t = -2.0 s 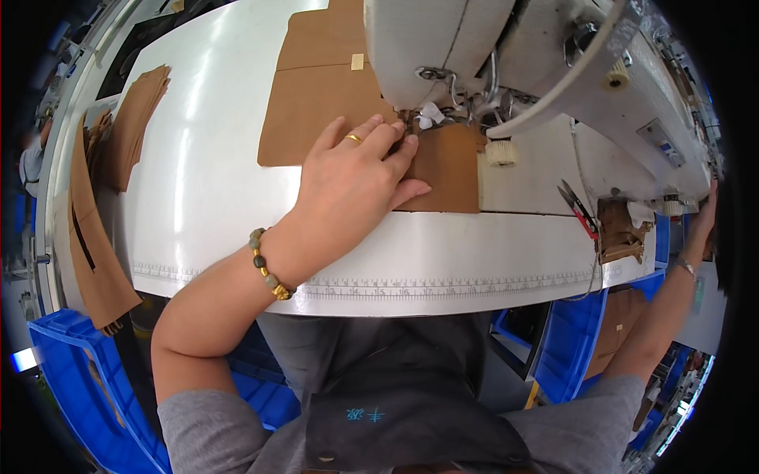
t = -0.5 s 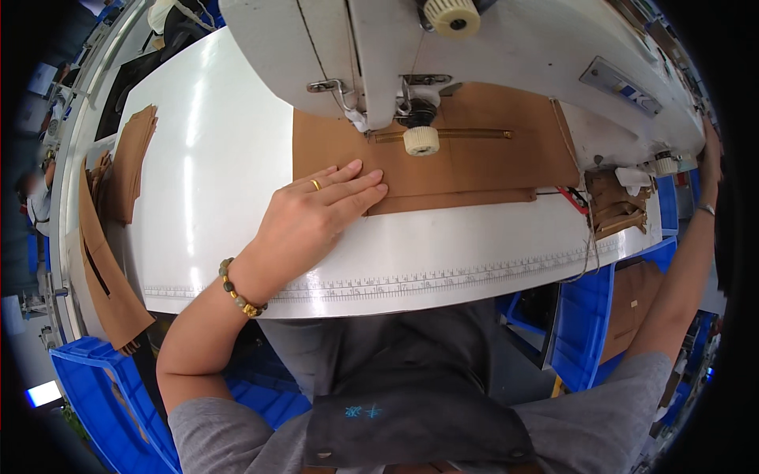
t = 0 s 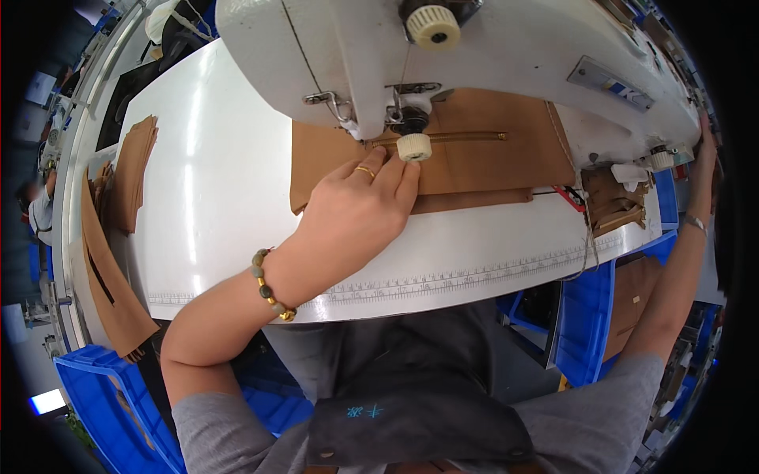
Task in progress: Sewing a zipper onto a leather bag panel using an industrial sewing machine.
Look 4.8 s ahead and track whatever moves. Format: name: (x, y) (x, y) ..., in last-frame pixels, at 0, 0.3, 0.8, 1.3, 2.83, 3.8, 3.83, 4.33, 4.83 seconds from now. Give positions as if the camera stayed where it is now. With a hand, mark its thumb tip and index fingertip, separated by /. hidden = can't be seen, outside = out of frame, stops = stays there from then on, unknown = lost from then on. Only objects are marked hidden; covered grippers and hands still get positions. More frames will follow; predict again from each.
brown leather bag panel with gold zipper: (445, 152) (445, 144) (490, 150) (470, 149) (420, 146) (410, 142) stops
left hand: (381, 195)/(405, 164) (382, 183)/(399, 145) (418, 185)/(435, 154) (376, 204)/(399, 167) (351, 191)/(368, 155) (362, 187)/(368, 156) (362, 188)/(368, 156) (362, 189)/(368, 157) (348, 188)/(367, 154)

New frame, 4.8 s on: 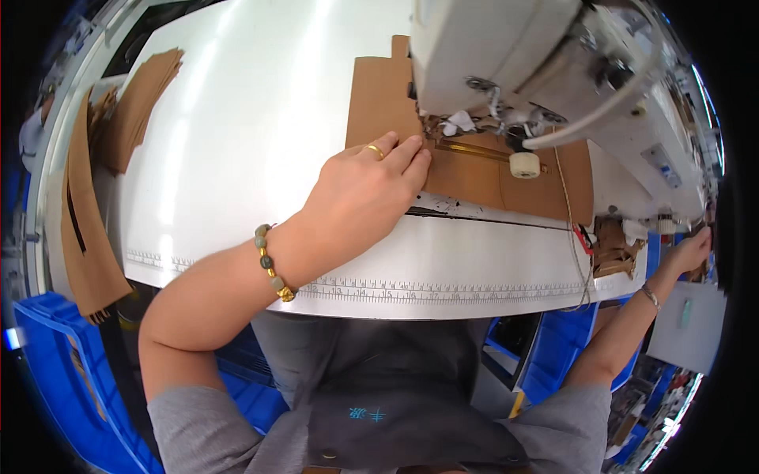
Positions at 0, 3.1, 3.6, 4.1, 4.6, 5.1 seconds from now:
brown leather bag panel with gold zipper: (468, 154) (487, 150) (481, 149) (511, 154) (467, 243) (454, 248)
red and black thread snips: (584, 238) (584, 238) (584, 238) (584, 238) (566, 245) (574, 219)
left hand: (390, 179)/(419, 151) (397, 167)/(409, 144) (393, 168)/(402, 143) (492, 192)/(490, 156) (419, 249)/(426, 230) (398, 226)/(400, 153)

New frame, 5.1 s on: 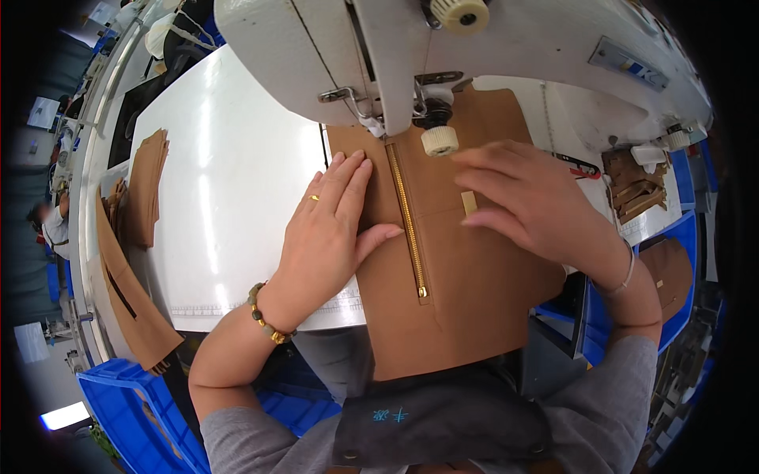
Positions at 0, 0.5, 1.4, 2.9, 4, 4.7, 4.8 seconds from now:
brown leather bag panel with gold zipper: (448, 235) (448, 239) (449, 236) (448, 231) (448, 223) (464, 221) (468, 219)
right hand: (468, 222)/(471, 178) (418, 218)/(411, 161) (425, 218)/(404, 147) (424, 218)/(409, 153) (472, 329)/(433, 287) (592, 195)/(569, 175) (578, 239)/(547, 231)

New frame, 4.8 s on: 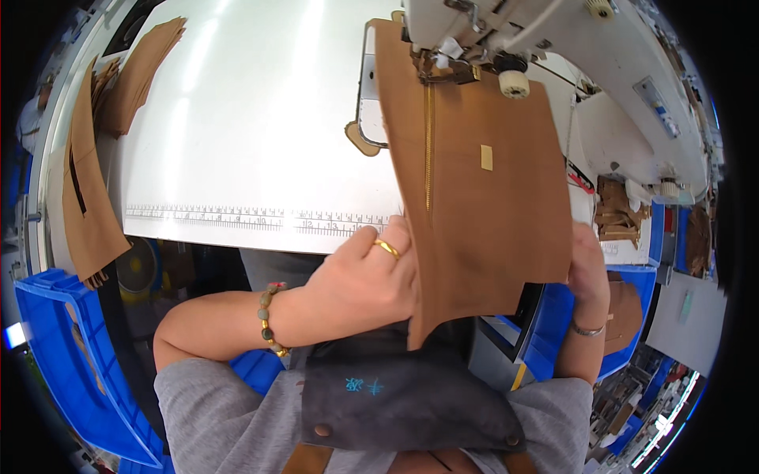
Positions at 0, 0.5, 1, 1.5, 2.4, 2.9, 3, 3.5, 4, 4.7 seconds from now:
brown leather bag panel with gold zipper: (474, 184) (484, 179) (478, 181) (455, 185) (447, 179) (448, 181) (449, 181) (447, 157) (447, 145) (454, 131)
left hand: (397, 259)/(407, 240) (409, 267)/(406, 252) (400, 268)/(413, 247) (379, 279)/(410, 251) (390, 235)/(402, 152) (405, 241)/(409, 157) (400, 241)/(413, 156) (405, 204)/(412, 119) (407, 163)/(409, 93) (399, 209)/(410, 145)
right hand: (564, 237)/(536, 222) (525, 235)/(499, 222) (527, 132)/(516, 116) (488, 227)/(487, 190) (422, 238)/(434, 185) (423, 242)/(432, 165) (425, 242)/(432, 166) (425, 204)/(429, 130) (421, 166)/(428, 106) (429, 208)/(437, 153)

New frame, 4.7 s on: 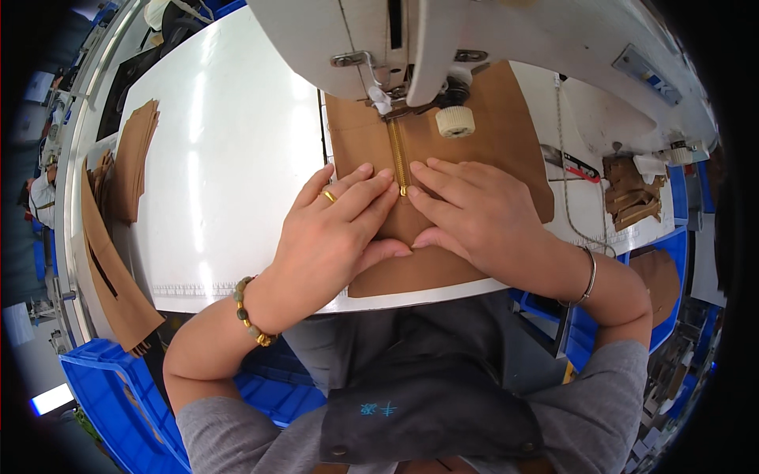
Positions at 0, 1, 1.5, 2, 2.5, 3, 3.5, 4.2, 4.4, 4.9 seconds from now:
brown leather bag panel with gold zipper: (433, 160) (423, 144) (426, 139) (415, 128) (417, 130) (420, 127) (419, 128) (437, 135) (448, 159) (448, 172)
left hand: (395, 252)/(391, 187) (395, 186)/(381, 136) (397, 190)/(387, 136) (396, 198)/(388, 144) (392, 183)/(380, 131) (390, 182)/(378, 128) (391, 178)/(380, 126) (433, 269)/(422, 255) (417, 273)/(402, 252) (410, 359)/(410, 312)
right hand: (424, 245)/(419, 190) (416, 180)/(410, 136) (431, 150)/(412, 123) (415, 199)/(405, 146) (411, 182)/(404, 133) (409, 181)/(404, 134) (411, 176)/(407, 128) (524, 181)/(510, 162) (430, 279)/(411, 266) (414, 211)/(404, 152)

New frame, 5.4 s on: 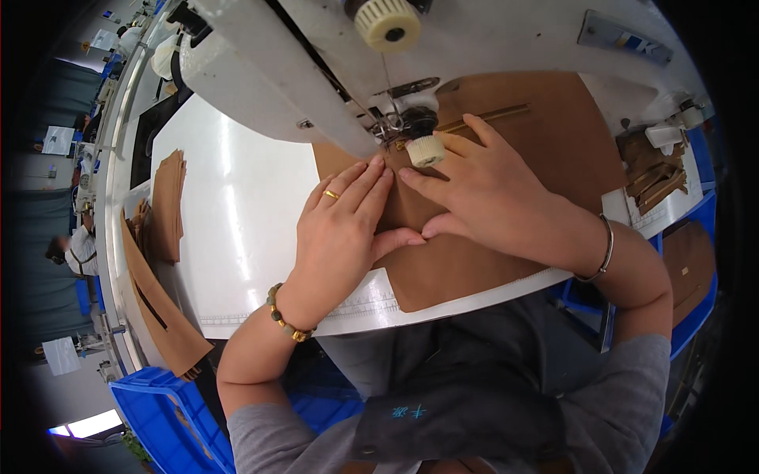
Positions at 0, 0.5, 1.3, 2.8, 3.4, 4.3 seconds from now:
brown leather bag panel with gold zipper: (465, 190) (465, 185) (470, 188) (476, 167) (477, 161) (451, 264)
left hand: (413, 240)/(383, 174) (410, 230)/(382, 160) (409, 228)/(383, 157) (407, 233)/(416, 191) (394, 233)/(411, 194) (378, 315)/(385, 293)
right hand: (428, 229)/(411, 171) (422, 213)/(411, 164) (434, 108)/(445, 89) (246, 251)/(282, 124) (421, 274)/(405, 236) (616, 187)/(611, 162)

